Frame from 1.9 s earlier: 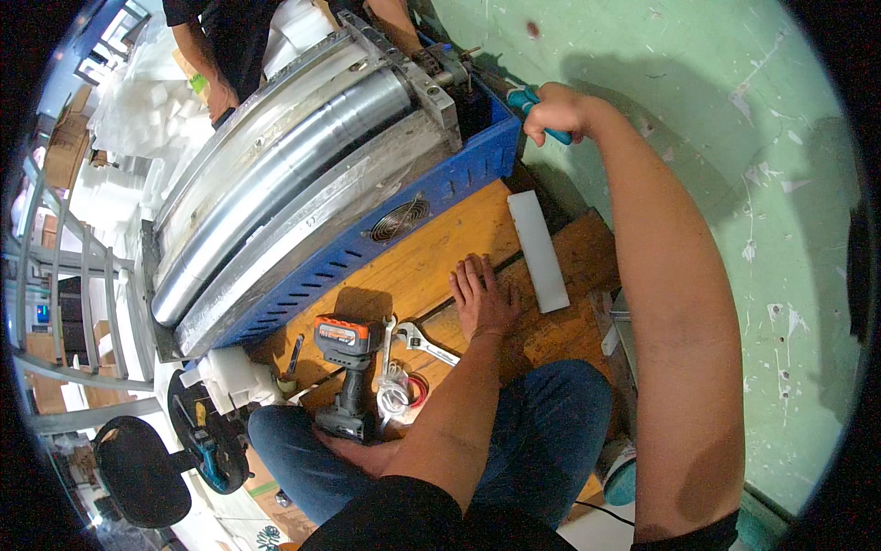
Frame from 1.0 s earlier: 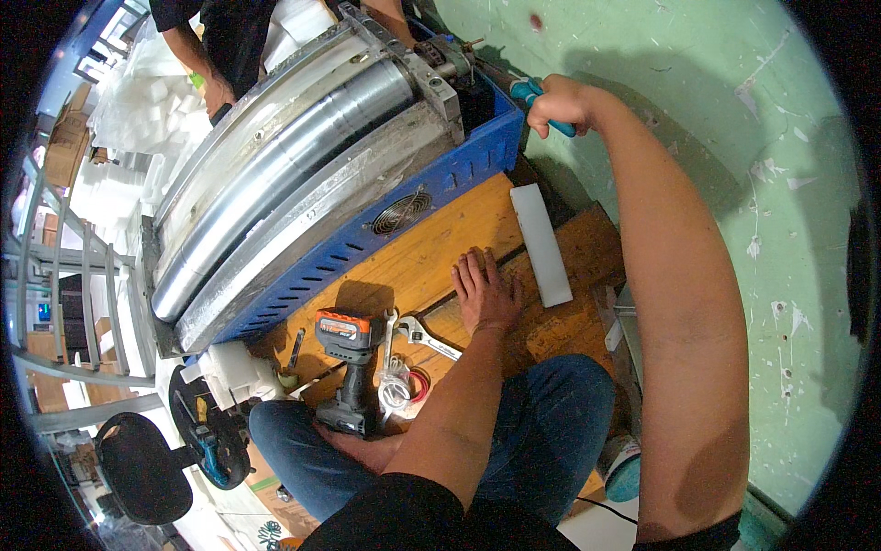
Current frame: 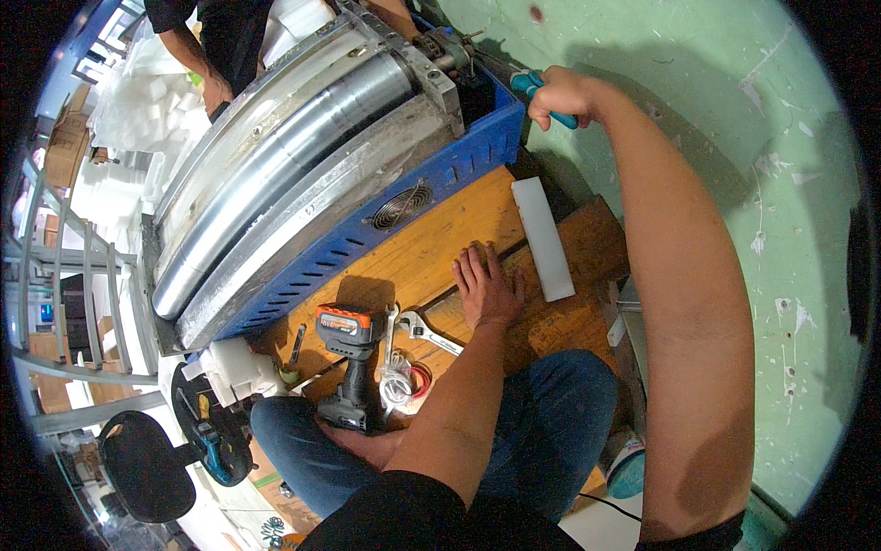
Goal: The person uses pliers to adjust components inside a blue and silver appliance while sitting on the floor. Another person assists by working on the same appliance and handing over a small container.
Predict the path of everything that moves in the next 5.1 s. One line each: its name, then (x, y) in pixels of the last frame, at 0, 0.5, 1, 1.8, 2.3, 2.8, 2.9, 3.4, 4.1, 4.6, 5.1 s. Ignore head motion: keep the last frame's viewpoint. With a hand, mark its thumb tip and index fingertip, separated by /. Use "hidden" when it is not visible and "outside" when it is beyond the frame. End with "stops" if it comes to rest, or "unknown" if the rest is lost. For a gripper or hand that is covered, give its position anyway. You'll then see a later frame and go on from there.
right hand: (545, 125)/(550, 113) (547, 125)/(551, 108) (548, 123)/(554, 111) (544, 123)/(552, 113) (544, 122)/(550, 111) (544, 121)/(550, 115) (538, 117)/(549, 112) (536, 125)/(542, 113) (538, 129)/(533, 105) (537, 124)/(536, 105) (541, 125)/(548, 114)

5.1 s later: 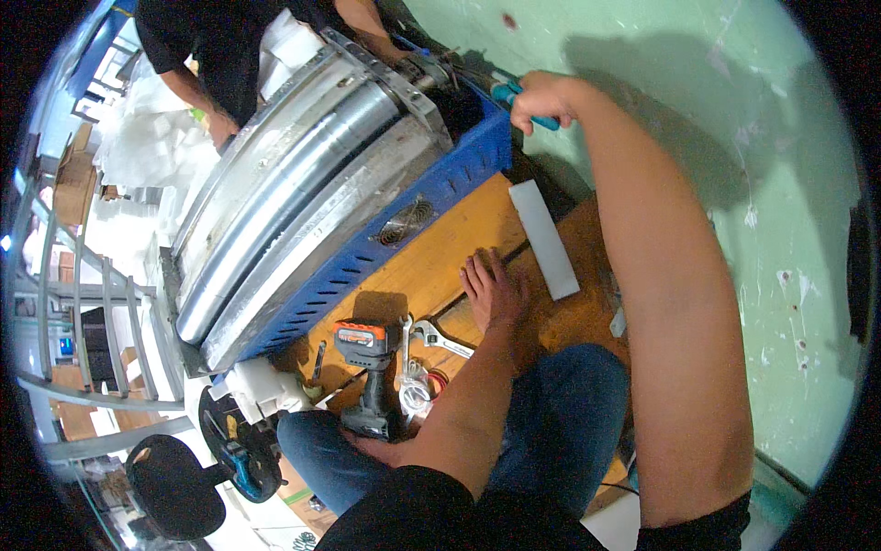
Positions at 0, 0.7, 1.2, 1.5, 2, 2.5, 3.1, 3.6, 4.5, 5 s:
left hand: (519, 274)/(487, 249) (525, 277)/(493, 251) (526, 275)/(493, 250) (529, 275)/(494, 251) (518, 284)/(494, 256) (500, 450)/(488, 414) (502, 440)/(488, 402) (509, 353)/(494, 307) (509, 217)/(527, 185) (560, 212)/(593, 207)
right hand: (527, 129)/(534, 118) (534, 132)/(539, 120) (533, 130)/(537, 119) (533, 130)/(536, 119) (523, 126)/(526, 117) (523, 128)/(534, 115) (515, 136)/(517, 125) (524, 133)/(533, 122) (517, 133)/(522, 121) (526, 139)/(529, 128)

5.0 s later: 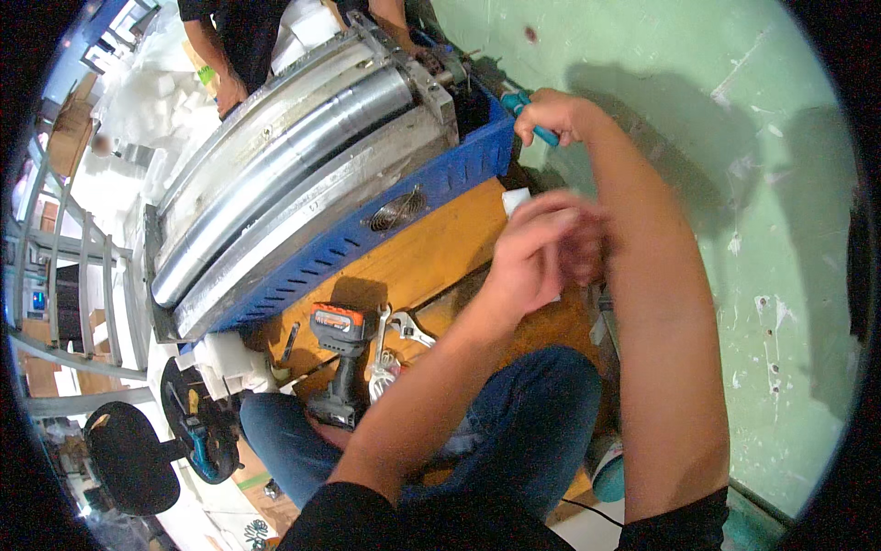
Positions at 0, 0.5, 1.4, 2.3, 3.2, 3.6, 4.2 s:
teal-handled long-nose pliers: (513, 102) (513, 105) (541, 126) (514, 102) (503, 103) (506, 96) (499, 92)
left hand: (562, 213)/(593, 214) (521, 337)/(514, 308) (529, 333)/(519, 298) (525, 331)/(520, 298) (522, 331)/(515, 297) stops
right hand: (530, 145)/(534, 136) (522, 143)/(527, 138) (524, 134)/(538, 126) (526, 142)/(537, 136) (513, 138)/(525, 125) (516, 125)/(527, 99) (512, 132)/(511, 115)

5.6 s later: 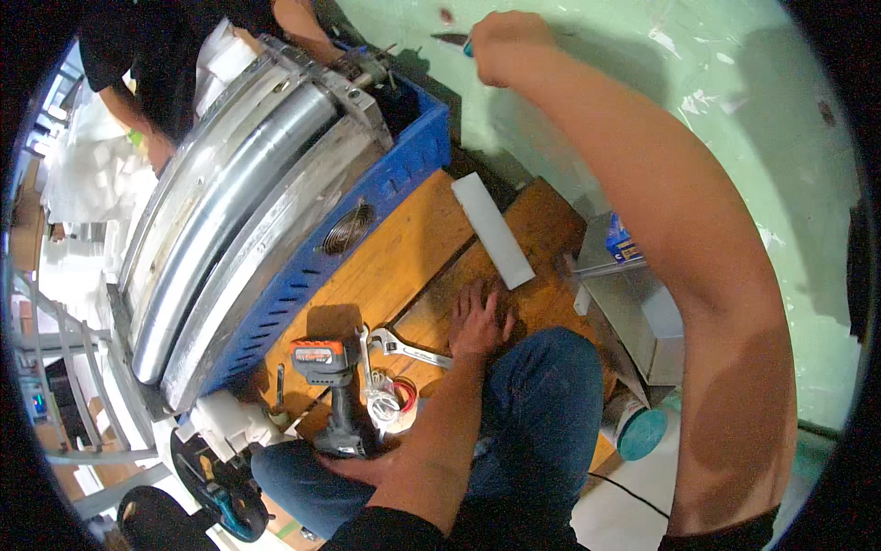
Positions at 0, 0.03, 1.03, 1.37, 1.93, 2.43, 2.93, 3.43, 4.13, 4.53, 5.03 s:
teal-handled long-nose pliers: (469, 45) (469, 41) (427, 38) (424, 40) (436, 40) (441, 66) (433, 76) (423, 84) (430, 88) (424, 91) (415, 93)
left hand: (509, 315)/(494, 284) (509, 315)/(494, 284) (512, 314)/(494, 285) (511, 314)/(496, 282) (512, 313)/(496, 282) (510, 311)/(494, 280) (507, 317)/(492, 285) (507, 312)/(489, 285) (456, 178)/(493, 170) (413, 103)/(462, 84) (425, 86)/(449, 93)
right hand: (488, 60)/(489, 50) (485, 61)/(488, 50) (453, 40)/(460, 37) (453, 43)/(461, 41) (470, 57)/(472, 52) (462, 73)/(463, 78) (451, 88)/(466, 81) (442, 126)/(443, 112) (440, 128)/(453, 117) (417, 109)/(443, 107) (403, 115)/(418, 122)

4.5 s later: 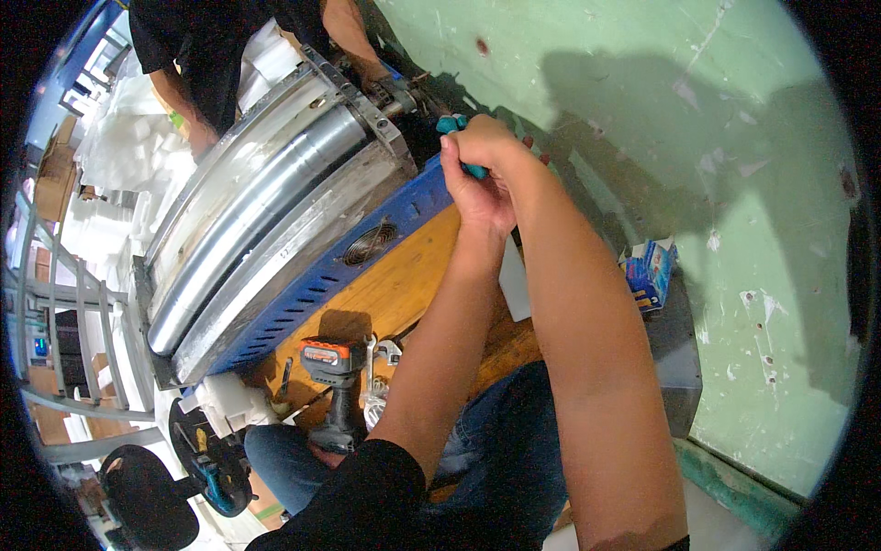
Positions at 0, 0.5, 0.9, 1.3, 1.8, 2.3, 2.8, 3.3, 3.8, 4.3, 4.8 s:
left hand: (435, 140)/(485, 123) (450, 121)/(474, 128) (443, 124)/(487, 129) (431, 131)/(488, 127) (452, 114)/(479, 117) (451, 115)/(480, 118) (450, 119)/(486, 123) (456, 116)/(481, 123) stops
right hand: (443, 142)/(469, 140) (429, 145)/(444, 152) (436, 138)/(457, 143) (436, 137)/(460, 143) (439, 134)/(448, 154) (438, 139)/(447, 156) (443, 138)/(454, 156) stops

